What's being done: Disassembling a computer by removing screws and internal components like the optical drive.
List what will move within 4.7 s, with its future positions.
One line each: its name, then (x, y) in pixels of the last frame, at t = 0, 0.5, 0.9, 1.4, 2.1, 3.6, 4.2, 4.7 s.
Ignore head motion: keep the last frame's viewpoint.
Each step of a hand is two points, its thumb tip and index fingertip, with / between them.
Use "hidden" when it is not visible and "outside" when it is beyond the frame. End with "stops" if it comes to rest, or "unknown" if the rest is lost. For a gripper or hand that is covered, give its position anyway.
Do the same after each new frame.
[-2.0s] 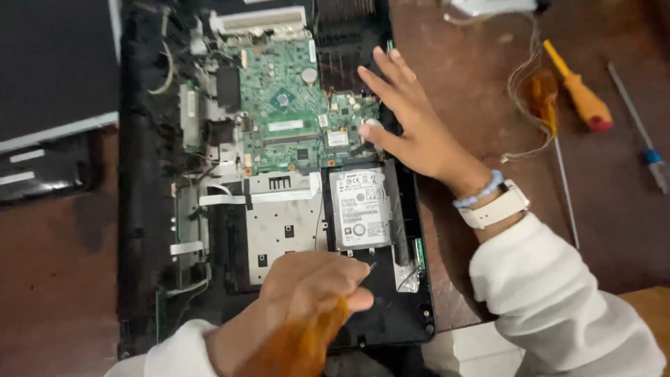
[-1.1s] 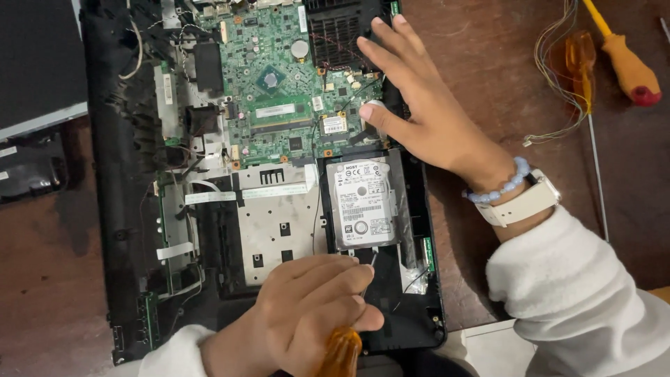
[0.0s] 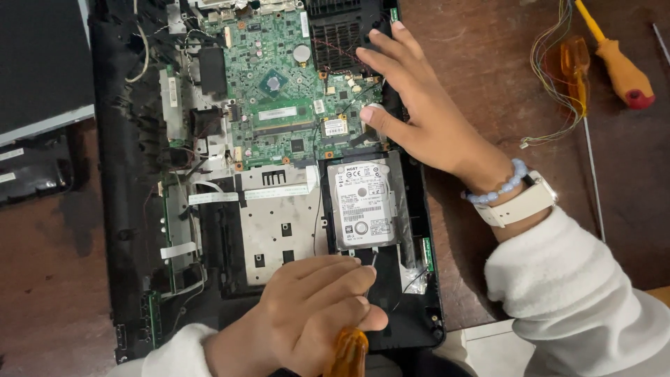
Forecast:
long screwdriver with translucent orange handle: (351, 343) (382, 272) (388, 281) outside (203, 168) (156, 167) (63, 206) (58, 227)
left hand: (385, 319)/(357, 306) outside/(385, 342) (420, 363)/(413, 339) (422, 319)/(390, 344) (304, 171)/(281, 191) (244, 165)/(235, 191) (151, 157)/(144, 188) (143, 175)/(135, 207)
right hand: (364, 112)/(360, 53) (364, 112)/(358, 55) (366, 110)/(361, 54) (367, 109)/(359, 56) (372, 120)/(373, 117) (384, 229)/(388, 223) (328, 122)/(316, 102) (321, 144)/(335, 196)

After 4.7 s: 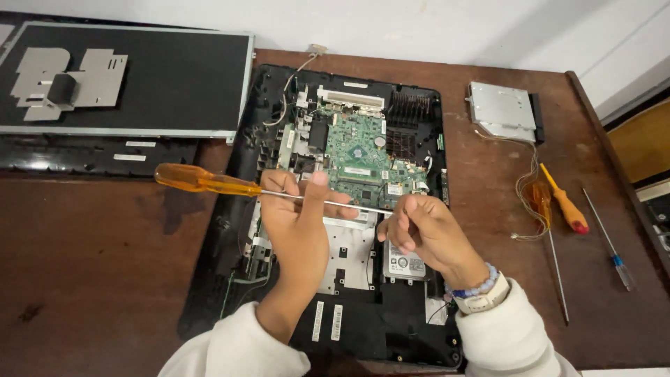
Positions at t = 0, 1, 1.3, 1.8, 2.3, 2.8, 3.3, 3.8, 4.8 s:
long screwdriver with translucent orange handle: (247, 190) (251, 200) (248, 184) (249, 193) (267, 191) (272, 189) (272, 249) outside outside
left hand: (318, 173)/(295, 193) (319, 181)/(304, 202) (299, 173)/(290, 193) (308, 179)/(296, 200) (320, 183)/(308, 203) (330, 183)/(314, 201) (350, 245)/(328, 265) outside outside
right hand: (408, 191)/(404, 230) (388, 222)/(407, 219) (383, 240)/(400, 234) (388, 241)/(407, 235) (378, 240)/(397, 229) (406, 259)/(401, 218) (433, 314)/(416, 299) (497, 376)/(488, 362) outside/(461, 349)

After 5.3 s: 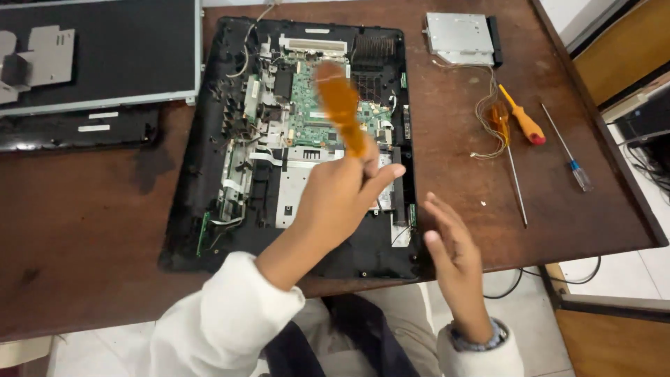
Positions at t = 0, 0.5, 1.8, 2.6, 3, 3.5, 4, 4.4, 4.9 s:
long screwdriver with translucent orange handle: (352, 134) (382, 138) (385, 142) (387, 142) (349, 132) (309, 127) (317, 128) (332, 141) (361, 137)
left hand: (400, 170)/(368, 179) (403, 172)/(379, 177) (403, 176)/(382, 174) (405, 176)/(384, 178) (399, 162)/(373, 171) (373, 144)/(349, 158) (379, 148)/(354, 162) (396, 163)/(364, 177) (395, 163)/(366, 175)
right hand: (431, 232)/(426, 206) (407, 235)/(408, 204) (406, 235)/(408, 206) (410, 235)/(410, 207) (406, 223)/(406, 202) (391, 211)/(392, 208) (388, 211)/(393, 208) (382, 212)/(387, 209) (391, 210)/(402, 170)

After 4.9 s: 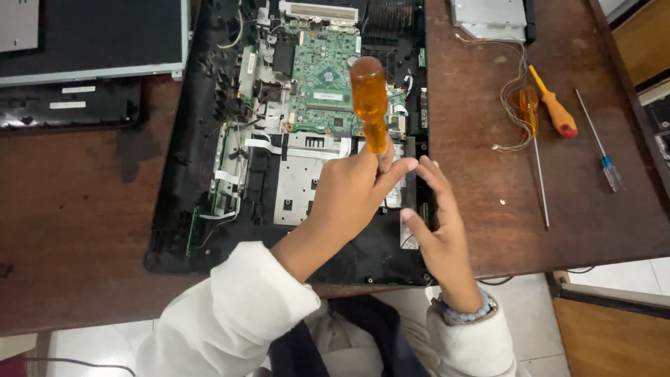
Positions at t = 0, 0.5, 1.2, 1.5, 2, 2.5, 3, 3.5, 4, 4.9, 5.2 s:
long screwdriver with translucent orange handle: (375, 130) (383, 133) (437, 157) (431, 151) (453, 163) (447, 176) (453, 178) (447, 185) (421, 172) (416, 155) (417, 158)
left hand: (413, 161)/(379, 173) (415, 162)/(384, 177) (432, 186)/(418, 165) (407, 200)/(403, 202) (401, 204)/(406, 208) (396, 209)/(401, 208) (408, 209)/(400, 203) (415, 206)/(403, 200) (412, 205)/(399, 201) (406, 205)/(398, 189) (405, 201)/(398, 189)
right hand: (403, 210)/(418, 167) (411, 204)/(418, 170) (424, 173)/(415, 154) (404, 180)/(401, 168) (413, 192)/(411, 179) (405, 194)/(409, 187) (422, 197)/(405, 172) (409, 199)/(406, 185) (419, 196)/(425, 173) (419, 192)/(413, 176) (420, 192)/(412, 176)

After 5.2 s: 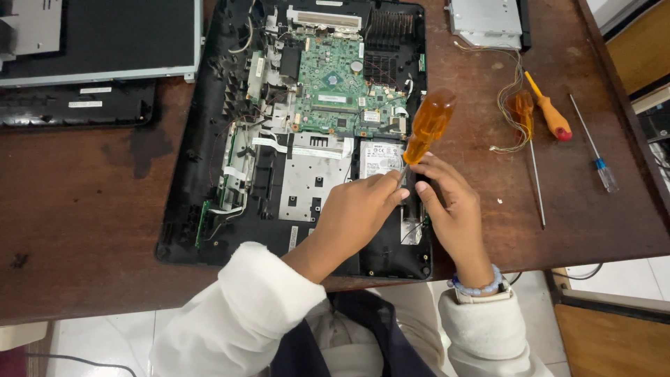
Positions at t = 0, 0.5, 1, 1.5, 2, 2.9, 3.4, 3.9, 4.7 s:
long screwdriver with translucent orange handle: (417, 149) (438, 155) (445, 150) (437, 154) (444, 158) (450, 164) (456, 170) (448, 181) (504, 177)
left hand: (405, 190)/(399, 179) (403, 195)/(406, 187) (399, 194)/(406, 187) (403, 197)/(406, 190) (403, 198)/(410, 188) (403, 198)/(413, 188) (398, 198)/(412, 185) (390, 202)/(403, 192) (376, 172)/(379, 171)
right hand: (420, 182)/(413, 167) (413, 179)/(409, 173) (411, 170)/(427, 174) (405, 172)/(420, 172) (414, 181)/(409, 175) (420, 181)/(413, 172) (426, 185)/(418, 184) (415, 190)/(432, 197) (466, 181)/(448, 179)

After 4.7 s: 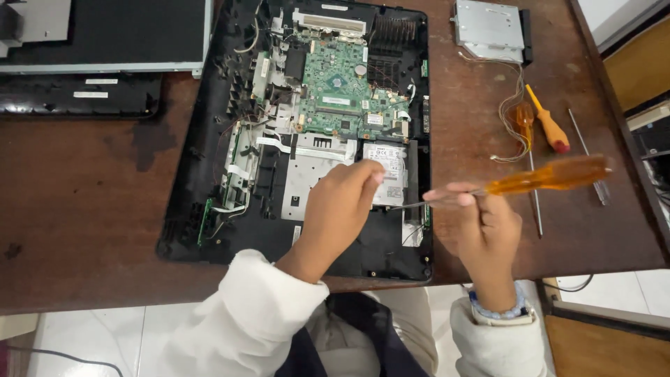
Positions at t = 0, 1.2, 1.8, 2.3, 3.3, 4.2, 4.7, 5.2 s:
long screwdriver with translucent orange handle: (505, 186) (534, 198) (563, 238) (566, 320) (563, 327) (596, 316) (616, 301) (541, 197)
left hand: (378, 177)/(381, 176) (368, 203)/(368, 216) (390, 216)/(398, 232) (371, 240)/(391, 257) (368, 248)/(391, 272) (381, 250)/(395, 255) (397, 259)/(402, 258) (423, 220)/(419, 223)
right hand: (467, 190)/(450, 186) (506, 199)/(495, 196) (536, 238)/(526, 229) (561, 321)/(554, 303) (554, 330)/(548, 316) (562, 299)/(555, 296) (583, 279)/(563, 293) (473, 213)/(453, 205)

